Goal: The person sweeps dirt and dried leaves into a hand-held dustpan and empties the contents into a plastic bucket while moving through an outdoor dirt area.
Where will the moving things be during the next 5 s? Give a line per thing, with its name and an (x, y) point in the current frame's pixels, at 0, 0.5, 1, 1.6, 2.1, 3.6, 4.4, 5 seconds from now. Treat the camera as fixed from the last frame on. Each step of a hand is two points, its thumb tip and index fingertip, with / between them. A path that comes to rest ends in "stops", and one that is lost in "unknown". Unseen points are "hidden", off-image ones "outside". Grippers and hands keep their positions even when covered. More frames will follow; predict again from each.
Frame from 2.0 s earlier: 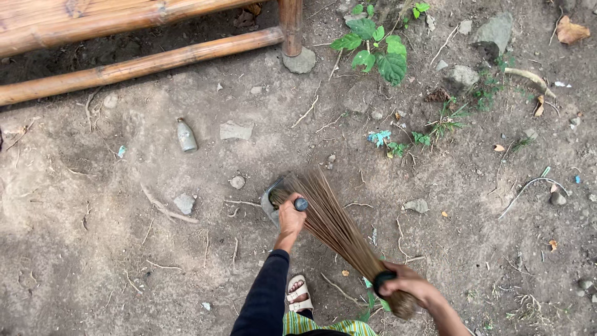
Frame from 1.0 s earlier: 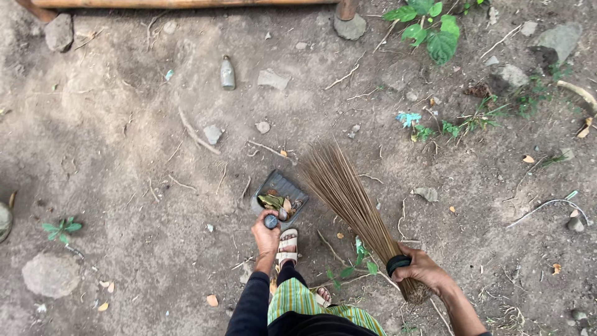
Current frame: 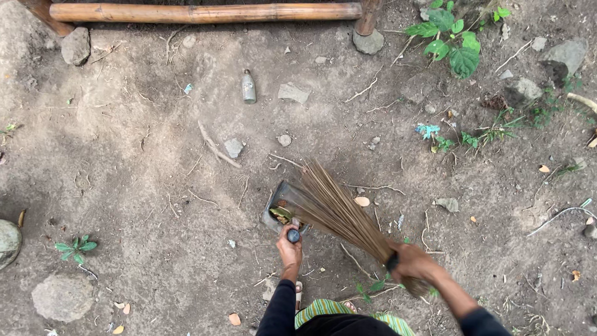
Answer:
stick broom with black band: (354, 224) (335, 221) (384, 234) (380, 251) (368, 255) (275, 235) (139, 235) (45, 215)
dark gray long-handled dustpan: (284, 209) (282, 204) (290, 199) (299, 215) (305, 236) (203, 237) (13, 264) outside
small pile of dried leaves: (281, 215) (283, 209) (288, 203) (300, 219) (306, 240) (204, 238) (17, 262) outside
peach oval dried leaf: (362, 201) (362, 201) (348, 196) (333, 191) (297, 227) hidden hidden hidden
left hand: (297, 237)/(295, 229) (300, 236)/(298, 227) (296, 239)/(293, 232) (310, 252)/(309, 244) (311, 251)/(309, 247) (203, 259)/(192, 258) (32, 279)/(12, 282) outside
right hand: (400, 282)/(389, 241) (359, 272)/(359, 235) (422, 293)/(421, 259) (425, 312)/(425, 283) (406, 308)/(399, 279) (323, 280)/(321, 247) (193, 259)/(192, 228) (100, 229)/(103, 203)

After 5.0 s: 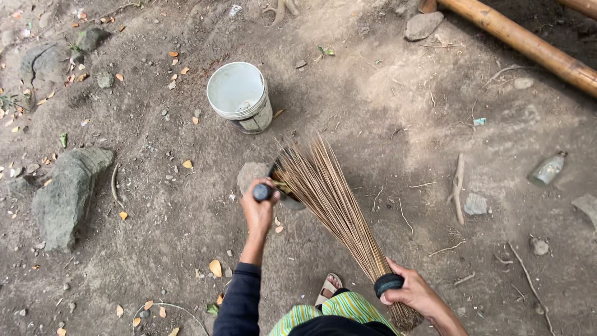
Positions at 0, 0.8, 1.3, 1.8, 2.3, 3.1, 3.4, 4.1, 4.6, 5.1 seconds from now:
stick broom with black band: (347, 227) (287, 124) (288, 121) (291, 127) (294, 127) (321, 132) (353, 151) outside outside outside
dark gray long-handled dustpan: (284, 185) (219, 69) (209, 55) (225, 71) (227, 65) (224, 53) (241, 30) (478, 225) outside outside
small pile of dried leaves: (282, 185) hidden hidden (226, 72) (229, 69) (238, 92) (238, 92) hidden hidden hidden
left hand: (278, 195)/(271, 188) (223, 46)/(216, 34) (237, 42)/(238, 33) (268, 90)/(278, 86) (279, 126)/(292, 121) (275, 112)/(281, 108) (273, 100)/(279, 83) (410, 247)/(431, 248) outside outside
right hand: (388, 298)/(388, 260) (311, 181)/(320, 151) (304, 177)/(318, 150) (300, 181)/(319, 156) (308, 184)/(326, 159) (340, 196)/(353, 177) (354, 224)/(369, 207) outside outside outside

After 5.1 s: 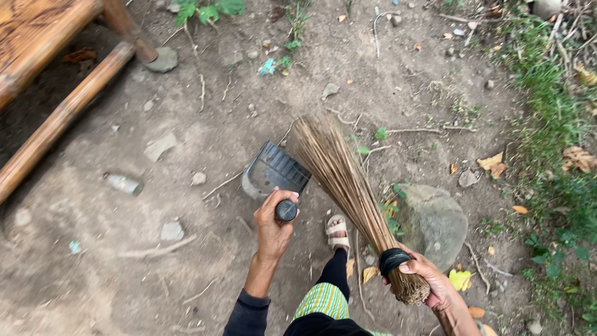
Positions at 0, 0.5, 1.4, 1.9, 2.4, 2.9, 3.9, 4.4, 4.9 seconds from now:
stick broom with black band: (354, 207) (377, 136) (392, 62) (379, 29) (351, 2) outside outside outside outside
dark gray long-handled dustpan: (276, 175) (312, 103) (341, 45) (339, 3) outside outside outside outside outside
left hand: (296, 209)/(292, 196) (323, 126)/(319, 115) (341, 62)/(336, 52) (336, 15)/(332, 6) outside outside outside outside (158, 1)/outside
right hand: (404, 267)/(386, 243) (417, 169)/(403, 168) (434, 72)/(420, 83) (414, 31)/(406, 46) outside/(380, 13) outside outside outside outside/(194, 6)

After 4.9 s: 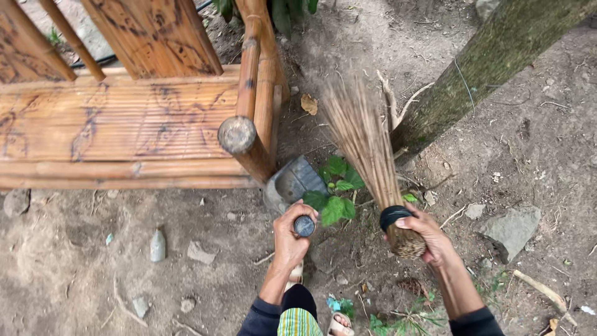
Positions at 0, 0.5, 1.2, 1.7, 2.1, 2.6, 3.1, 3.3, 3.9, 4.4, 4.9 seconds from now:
stick broom with black band: (376, 173) (370, 157) (322, 147) (338, 137) (364, 149) (365, 144) (378, 133) (358, 135) (363, 123) (392, 127) (362, 154)
dark gray long-handled dustpan: (296, 187) (303, 176) (295, 156) (289, 141) (291, 126) (294, 139) (294, 132) (294, 131) (296, 134) (297, 130) (304, 129)
large yellow-brown dried leaf: (309, 105) (309, 105) hidden hidden hidden (373, 47) (360, 46) (360, 46) (360, 42) (388, 38) (412, 35)
small orange leaf: hidden hidden (350, 69) (350, 69) (350, 69) (350, 69) (350, 69) (350, 69) (350, 69) (514, 70) hidden
left hand: (308, 227)/(312, 219) (310, 198)/(308, 189) (297, 174)/(296, 166) (290, 163)/(289, 153) (285, 151)/(282, 142) (290, 154)/(287, 145) (291, 152)/(288, 142) (290, 152)/(287, 143) (290, 154)/(287, 145) (293, 151)/(289, 141) (297, 153)/(293, 144)
right hand: (399, 223)/(397, 202) (382, 181)/(381, 180) (332, 177)/(344, 174) (341, 177)/(347, 169) (339, 204)/(365, 192) (351, 187)/(373, 179) (341, 170)/(363, 163) (349, 166)/(366, 162) (358, 150)/(369, 148) (373, 155)/(395, 158) (348, 206)/(372, 194)

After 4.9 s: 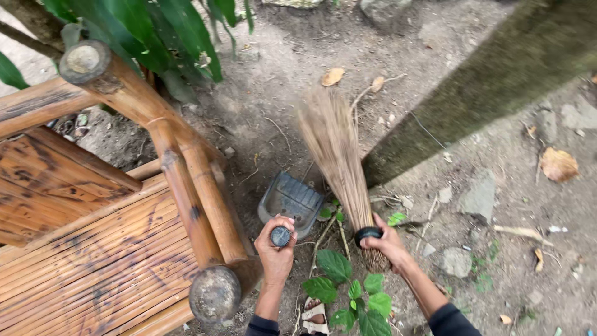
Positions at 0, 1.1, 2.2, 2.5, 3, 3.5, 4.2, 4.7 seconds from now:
stick broom with black band: (345, 182) outside outside outside outside (591, 157) (556, 57) (472, 35)
dark gray long-handled dustpan: (291, 203) outside outside outside outside outside (583, 97) (485, 79)
left hand: (296, 232)/(290, 227) outside outside outside outside outside (575, 94)/(563, 92) (496, 81)/(485, 78)
right hand: (364, 244)/(374, 215) outside outside outside outside outside outside (546, 21)/(501, 30)

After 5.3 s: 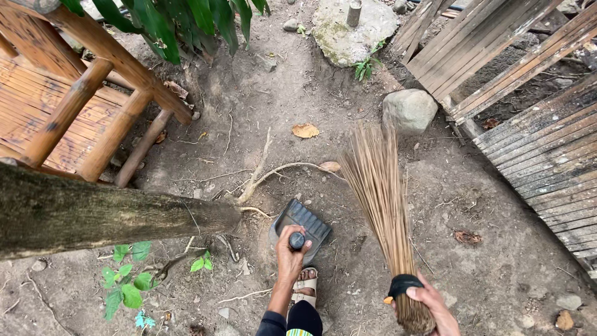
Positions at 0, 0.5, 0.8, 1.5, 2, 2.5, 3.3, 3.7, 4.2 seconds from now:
stick broom with black band: (389, 224) (381, 215) (342, 199) (335, 201) (338, 185) (376, 238) (426, 243) (424, 242) (497, 262)
dark gray long-handled dustpan: (301, 231) (305, 213) (302, 210) (297, 208) (301, 208) (303, 207) (341, 260) (342, 265) (356, 288)
large yellow-brown dried leaf: (305, 131) (305, 131) (305, 131) (305, 131) (345, 152) (391, 175) (450, 187) (450, 187) hidden
pale oval dried leaf: (329, 166) (329, 166) (329, 166) (329, 166) (329, 166) (329, 166) (348, 202) (359, 223) (358, 267)
left hand: (315, 246)/(305, 232) (314, 232)/(304, 224) (314, 233)/(305, 223) (308, 228)/(301, 220) (306, 228)/(297, 220) (312, 227)/(304, 218) (340, 261)/(332, 253) (349, 271)/(341, 263) (366, 308)/(358, 301)
right hand: (408, 285)/(406, 273) (386, 264)/(380, 257) (361, 248)/(352, 237) (333, 243)/(326, 237) (333, 218)/(330, 215) (386, 288)/(384, 282) (485, 301)/(464, 271) (467, 311)/(462, 279) outside/(565, 295)

